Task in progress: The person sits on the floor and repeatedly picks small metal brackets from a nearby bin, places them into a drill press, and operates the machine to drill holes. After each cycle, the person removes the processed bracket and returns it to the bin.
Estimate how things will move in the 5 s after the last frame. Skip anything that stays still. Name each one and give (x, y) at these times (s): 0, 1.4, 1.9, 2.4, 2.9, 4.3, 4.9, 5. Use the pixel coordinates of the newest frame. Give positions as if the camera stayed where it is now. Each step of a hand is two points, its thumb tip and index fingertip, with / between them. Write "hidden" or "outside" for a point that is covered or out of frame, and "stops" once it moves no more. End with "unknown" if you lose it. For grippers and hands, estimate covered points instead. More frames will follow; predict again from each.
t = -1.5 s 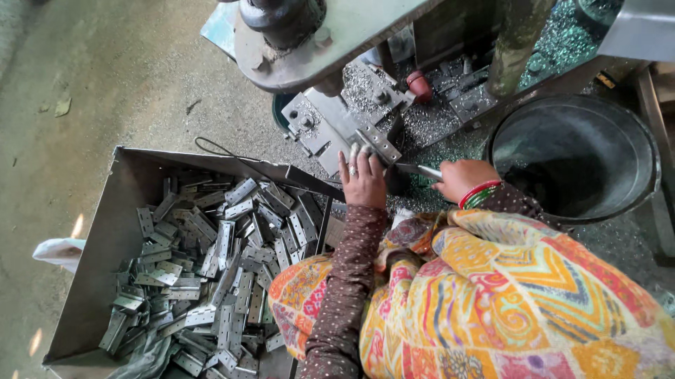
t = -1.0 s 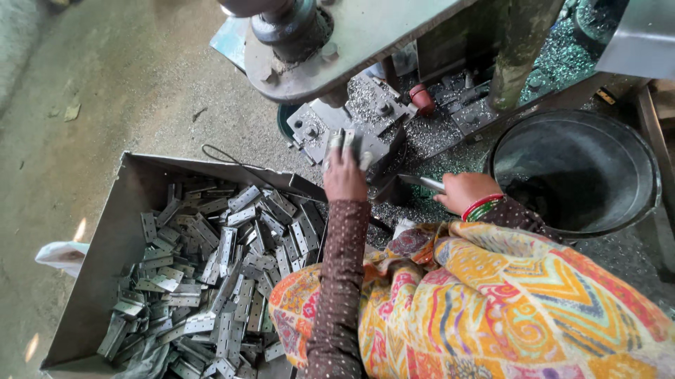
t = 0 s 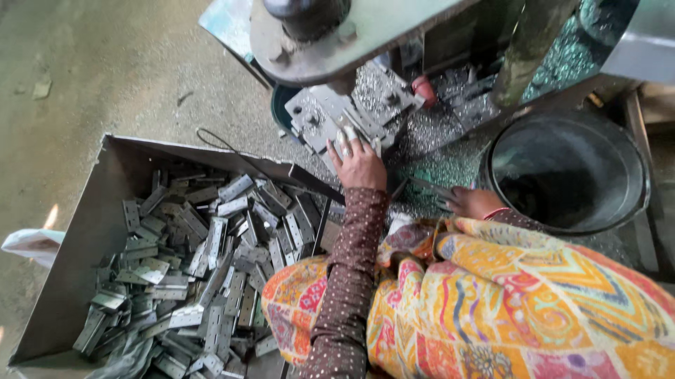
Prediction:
metal press lever: (424, 185) (424, 173) (429, 172) (427, 173) (428, 171) (427, 172) (429, 181) (428, 175)
steel hinge bracket: (356, 128) (330, 107) (335, 102) stops
left hand: (368, 147)/(359, 138) (355, 133)/(352, 131) (306, 181)/(292, 178) (318, 208)/(302, 201) (298, 214)/(294, 211) (385, 151)/(379, 151) (375, 144)/(369, 146) (378, 142)/(368, 144)
right hand: (447, 204)/(456, 197) (446, 194)/(460, 186) (455, 194)/(467, 188) (451, 192)/(467, 185) (452, 191)/(467, 185) (444, 193)/(461, 184) (452, 200)/(463, 194) (453, 196)/(462, 190)

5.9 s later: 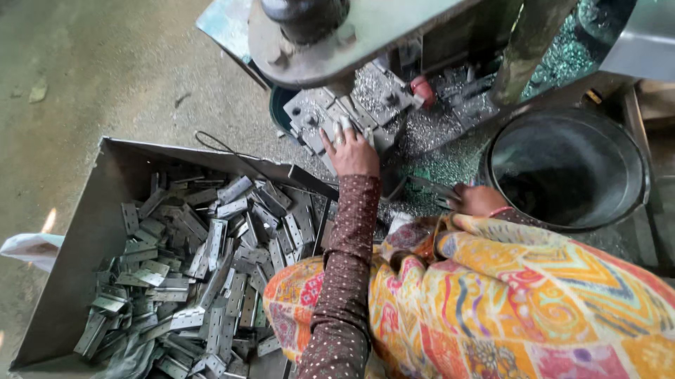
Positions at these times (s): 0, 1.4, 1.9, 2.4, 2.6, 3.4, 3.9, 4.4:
steel hinge bracket: (344, 116) (340, 120) (374, 165) (342, 145) (345, 150) (364, 134) (348, 123) (340, 119)
left hand: (365, 149)/(363, 151) (368, 150)/(363, 154) (370, 162)/(364, 160) (344, 169)/(332, 156) (368, 175)/(353, 161) (375, 154)/(365, 150) (370, 149)/(362, 148) (365, 147)/(359, 150)

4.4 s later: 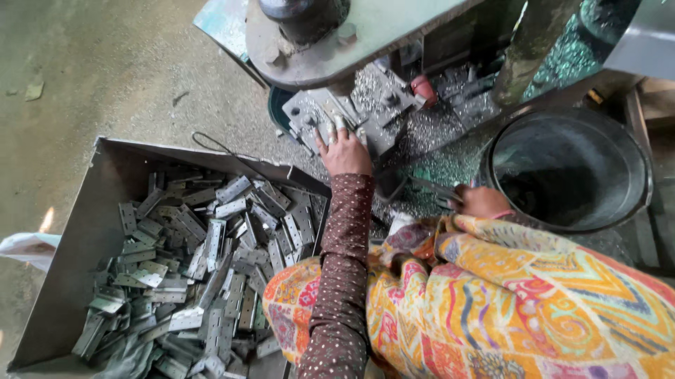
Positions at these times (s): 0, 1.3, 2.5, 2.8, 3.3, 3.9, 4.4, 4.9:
steel hinge bracket: hidden hidden (341, 147) (356, 152) (361, 130) (357, 125) (359, 129) (340, 115)
left hand: (360, 138)/(354, 141) (308, 224)/(296, 214) (346, 168)/(320, 147) (369, 178)/(340, 163) (366, 152)/(359, 144) (363, 151)/(357, 147) (365, 153)/(358, 144) (360, 144)/(353, 143)
right hand: (450, 204)/(458, 199) (447, 198)/(463, 192) (443, 197)/(455, 190) (437, 198)/(451, 190) (437, 197)/(452, 189) (442, 198)/(453, 191) (444, 209)/(454, 203) (447, 209)/(454, 202)

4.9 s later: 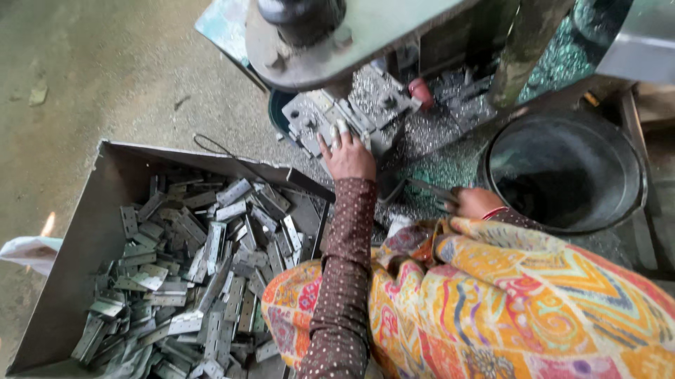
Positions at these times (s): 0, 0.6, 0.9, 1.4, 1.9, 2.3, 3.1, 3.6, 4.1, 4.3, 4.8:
steel hinge bracket: (344, 117) (341, 120) (333, 111) (344, 114) (372, 160) (342, 138) (370, 135) (363, 130) (344, 123) (340, 122) (331, 111)
left hand: (363, 145)/(356, 144) (359, 147)/(356, 151) (351, 134)/(349, 139) (368, 146)/(364, 146) (365, 157)/(359, 157) (347, 157)/(336, 137) (381, 165)/(364, 154) (365, 151)/(356, 141) (369, 146)/(356, 145) (360, 143)/(349, 135) (352, 134)/(349, 139)
right hand: (448, 209)/(456, 203) (445, 208)/(457, 202) (443, 202)/(458, 198) (441, 197)/(458, 189) (439, 195)/(454, 187) (439, 194)/(454, 187) (441, 200)/(456, 193) (445, 205)/(460, 202) (446, 204)/(459, 198) (447, 209)/(458, 205) (446, 203)/(458, 196)

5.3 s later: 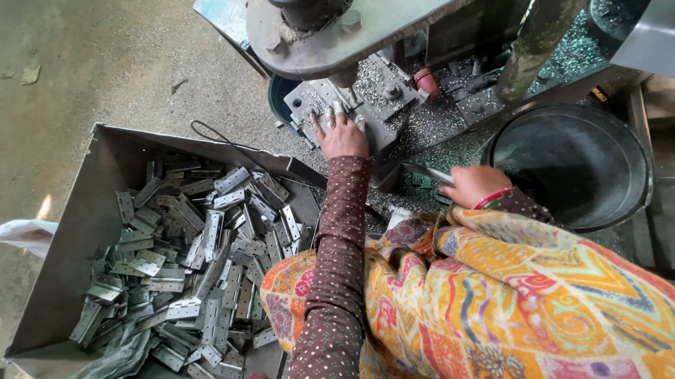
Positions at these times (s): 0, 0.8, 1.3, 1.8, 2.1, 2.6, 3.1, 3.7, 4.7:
metal press lever: (427, 171) (422, 164) (425, 169) (425, 171) (429, 171) (432, 171) (422, 169) (427, 184) (427, 186)
steel hinge bracket: hidden hidden hidden hidden (272, 189) (346, 135) (362, 116) (358, 120) (338, 108)
left hand: (354, 124)/(351, 125) (302, 212)/(284, 206) (301, 210)/(289, 208) (291, 215)/(289, 215) (277, 195)/(260, 187) (355, 153)/(321, 137) (370, 143)/(360, 132) (370, 144)/(359, 136) (354, 132)/(347, 131)
right hand: (446, 193)/(460, 186) (449, 187)/(465, 181) (447, 191)/(462, 183) (447, 192)/(460, 185) (449, 191)/(461, 185) (449, 194)/(461, 187) (439, 191)/(457, 182) (449, 203)/(457, 197) (449, 205)/(456, 200)

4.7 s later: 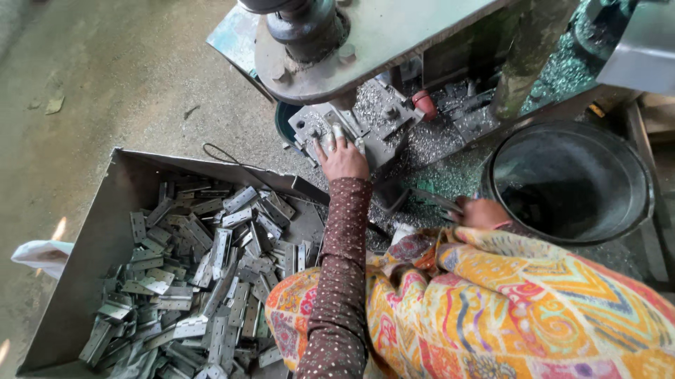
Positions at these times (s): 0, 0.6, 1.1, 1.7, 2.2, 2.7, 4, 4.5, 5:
metal press lever: (427, 196) (428, 190) (424, 182) (425, 180) (425, 182) (426, 185) (425, 189) (428, 184) (430, 190)
steel hinge bracket: (340, 123) (330, 115) (378, 149) (340, 147) (373, 145) (356, 127) (348, 125) (347, 118) (340, 119)
left hand: (355, 145)/(349, 145) (347, 141)/(347, 140) (385, 177)/(378, 164) (356, 155)/(349, 139) (378, 172)/(367, 159) (366, 153)/(359, 149) (366, 147)/(359, 149) stops
right hand: (449, 214)/(456, 209) (449, 211)/(455, 202) (443, 200)/(458, 192) (441, 199)/(456, 193) (442, 202)/(458, 195) (447, 206)/(461, 203) (447, 206)/(460, 203) (449, 208)/(458, 201) (451, 207)/(464, 203)

